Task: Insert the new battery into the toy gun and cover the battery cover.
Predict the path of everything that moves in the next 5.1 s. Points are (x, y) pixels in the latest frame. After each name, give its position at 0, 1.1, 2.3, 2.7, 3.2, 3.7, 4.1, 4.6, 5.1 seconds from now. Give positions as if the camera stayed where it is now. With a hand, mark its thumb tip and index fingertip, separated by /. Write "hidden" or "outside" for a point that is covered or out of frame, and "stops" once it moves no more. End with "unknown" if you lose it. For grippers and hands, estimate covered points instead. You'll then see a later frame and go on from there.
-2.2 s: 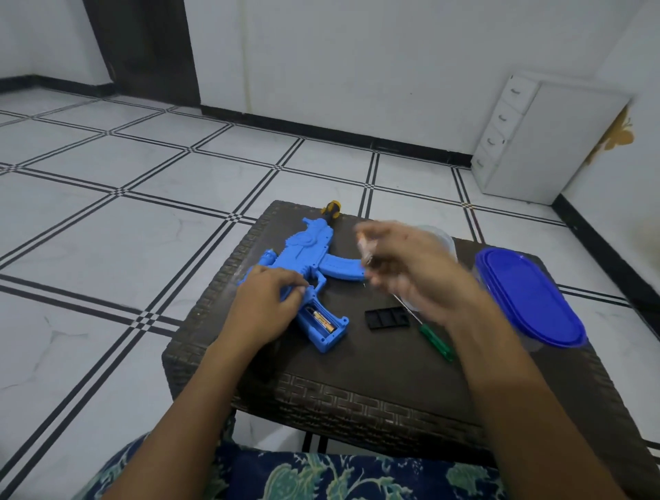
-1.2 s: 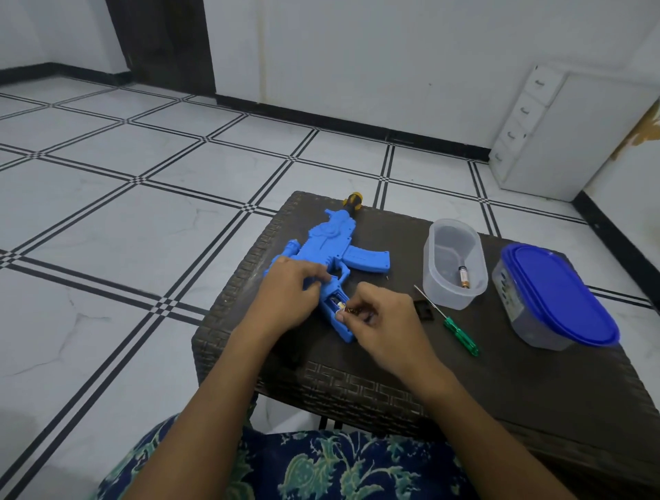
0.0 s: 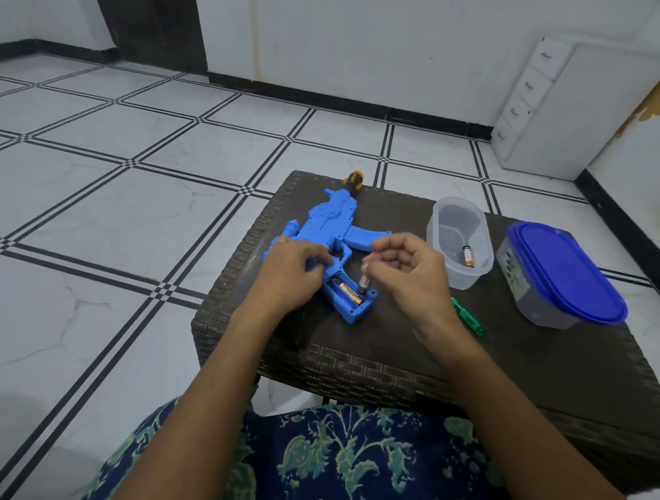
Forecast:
AA battery: (468, 256) (468, 256) (468, 256) (468, 256) (464, 236) (460, 216) (416, 247) (341, 280) (344, 290)
right hand: (365, 268)/(372, 248) (346, 295)/(331, 287) (328, 277)/(344, 272) (472, 238)/(479, 227) (462, 248)/(469, 235) (461, 219)/(455, 214) (421, 244)/(409, 219) (343, 277)/(337, 262) (331, 303)/(333, 295)

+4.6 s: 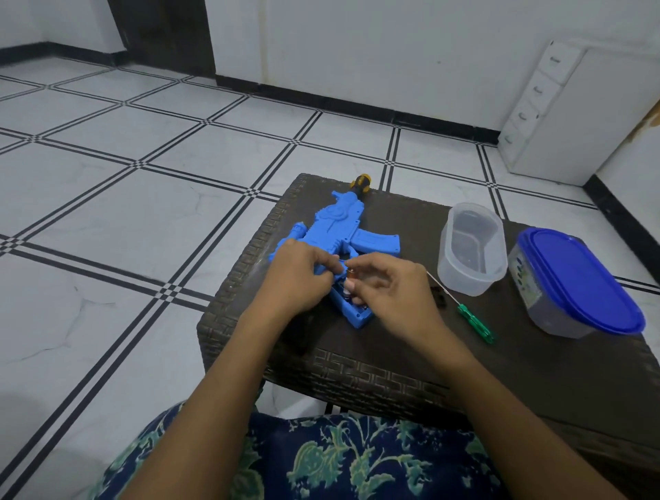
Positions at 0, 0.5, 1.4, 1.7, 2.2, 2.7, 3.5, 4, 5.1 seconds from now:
AA battery: (349, 285) (351, 295) (359, 299) (359, 299) (359, 299) (359, 299) hidden hidden hidden
black battery cover: (437, 297) (431, 297) (422, 298) (420, 301) (426, 294) (390, 273) (367, 301) (381, 296) (357, 299)
left hand: (326, 272)/(344, 270) (322, 272)/(341, 270) (337, 283)/(348, 251) (343, 265)/(349, 251) (376, 272)/(388, 266) (376, 262)/(375, 270) (349, 288)/(345, 270) (373, 290)/(372, 292) (363, 298)/(339, 261)
right hand: (350, 282)/(345, 267) (339, 309)/(340, 300) (401, 305)/(422, 291) (412, 304)/(414, 293) (403, 309)/(411, 293) (385, 283)/(394, 255) (358, 308)/(366, 295) (388, 295)/(384, 267) (357, 314)/(356, 309)

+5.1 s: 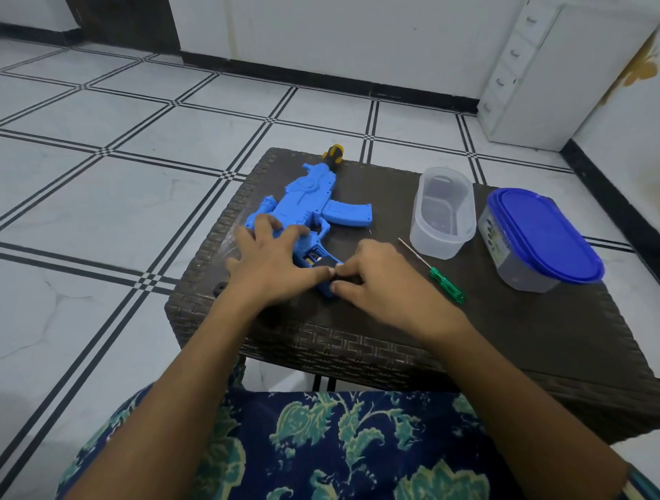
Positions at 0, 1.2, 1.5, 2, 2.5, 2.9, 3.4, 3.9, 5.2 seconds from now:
blue oval lid: (547, 234) (547, 234) (547, 234) (547, 234) (547, 234) (547, 234) (544, 224) (542, 207) (448, 201)
left hand: (334, 266)/(310, 232) (330, 265)/(310, 231) (324, 261)/(310, 230) (349, 277)/(314, 231) (338, 262)/(309, 232) (337, 264)/(311, 232) (427, 258)/(421, 235) (490, 240)/(477, 238) (426, 198)/(422, 214)
right hand: (328, 283)/(328, 278) (340, 295)/(327, 270) (333, 287)/(320, 264) (345, 277)/(339, 251) (345, 269)/(345, 263) (357, 256)/(368, 243) (496, 254)/(548, 215) (574, 227)/(567, 235) (473, 209)/(476, 211)

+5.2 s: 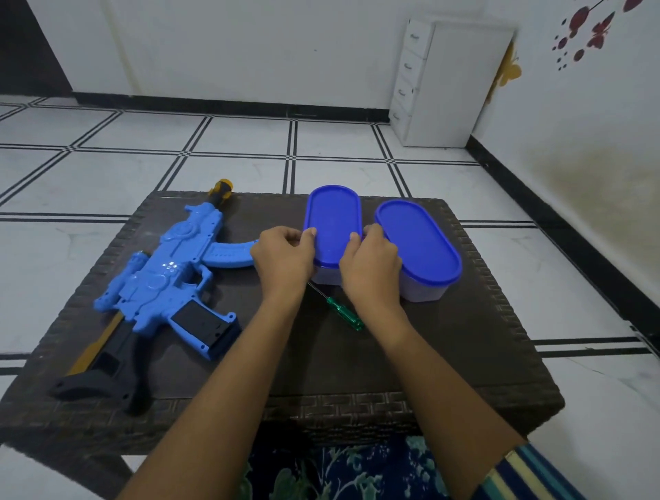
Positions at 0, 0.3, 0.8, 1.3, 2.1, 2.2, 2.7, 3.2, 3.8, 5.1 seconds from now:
green-handled screwdriver: (333, 303) (333, 303) (333, 303) (333, 303) (333, 303) (333, 303) (333, 303) (333, 303) (333, 303) (310, 294)
tiny metal screw: hidden hidden hidden hidden hidden (262, 268) (262, 266) (221, 316) hidden hidden
left hand: (310, 225)/(310, 241) (311, 223)/(311, 206) (334, 201)/(329, 183) (328, 199)/(329, 197) (213, 307)/(220, 297) (211, 302)/(218, 292) (211, 293)/(218, 291) (222, 344)/(228, 302) (225, 348)/(234, 306) (225, 329)/(231, 308)
right hand: (356, 228)/(363, 229) (356, 233)/(356, 226) (343, 209)/(344, 184) (337, 218)/(341, 190) (264, 268)/(268, 267) (259, 270)/(266, 263) (263, 265)/(268, 263) (223, 313)/(223, 321) (222, 321)/(223, 323) (303, 295)/(310, 293)

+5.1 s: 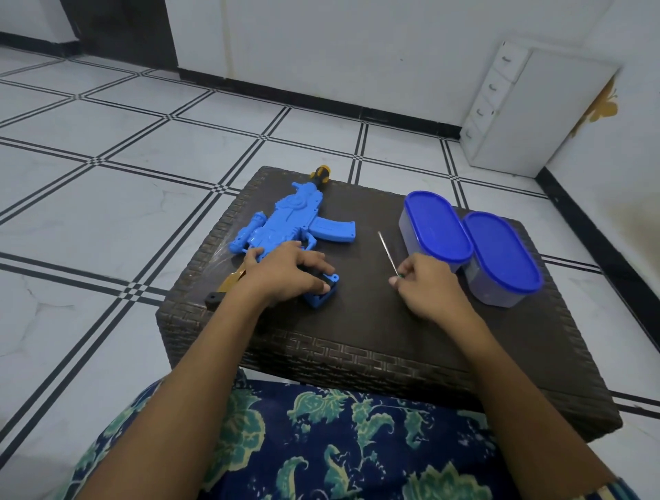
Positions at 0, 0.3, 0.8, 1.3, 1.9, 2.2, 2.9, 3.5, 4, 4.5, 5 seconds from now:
green-handled screwdriver: (399, 276) (390, 254) (380, 253) (368, 256) (371, 259) (367, 253) (370, 260) (353, 265) (359, 257) (358, 257) (355, 247)
right hand: (392, 276)/(397, 276) (389, 249)/(379, 247) (377, 240)/(375, 242) (360, 249)/(358, 251) (365, 242)/(373, 242) (365, 236)/(365, 239) (367, 245)/(374, 246) (342, 238)/(351, 253) (358, 241)/(360, 248) (354, 236)/(360, 242) (357, 231)/(345, 191)

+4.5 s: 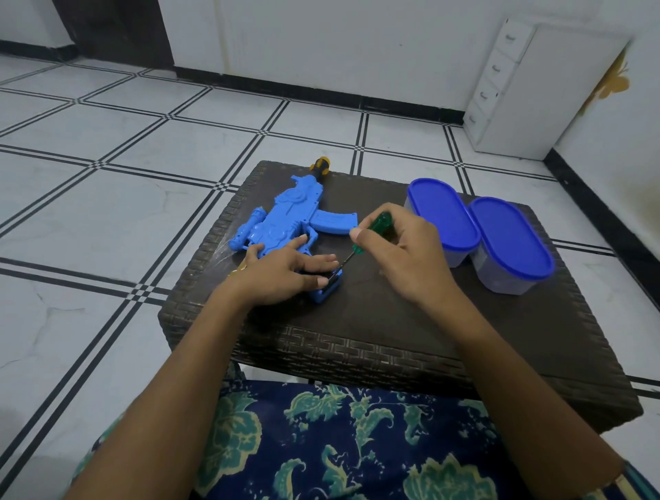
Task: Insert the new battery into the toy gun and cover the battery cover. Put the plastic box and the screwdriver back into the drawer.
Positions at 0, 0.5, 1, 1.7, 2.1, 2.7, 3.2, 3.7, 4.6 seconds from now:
green-handled screwdriver: (359, 248) (355, 237) (360, 238) (365, 235) (373, 240) (399, 257) (380, 283) (388, 287) (400, 253)
left hand: (328, 280)/(343, 265) (328, 280)/(341, 262) (328, 279)/(342, 261) (328, 281)/(342, 264) (324, 286)/(340, 262) (325, 284)/(341, 263) (324, 283)/(340, 261) (379, 252)/(359, 267) (401, 235)/(410, 249)
right hand: (354, 227)/(361, 233) (358, 222)/(343, 180) (353, 222)/(350, 205) (347, 227)/(353, 202) (361, 218)/(371, 222) (380, 253)/(398, 250) (363, 273)/(381, 275) (435, 261)/(442, 264) (438, 251)/(444, 238)

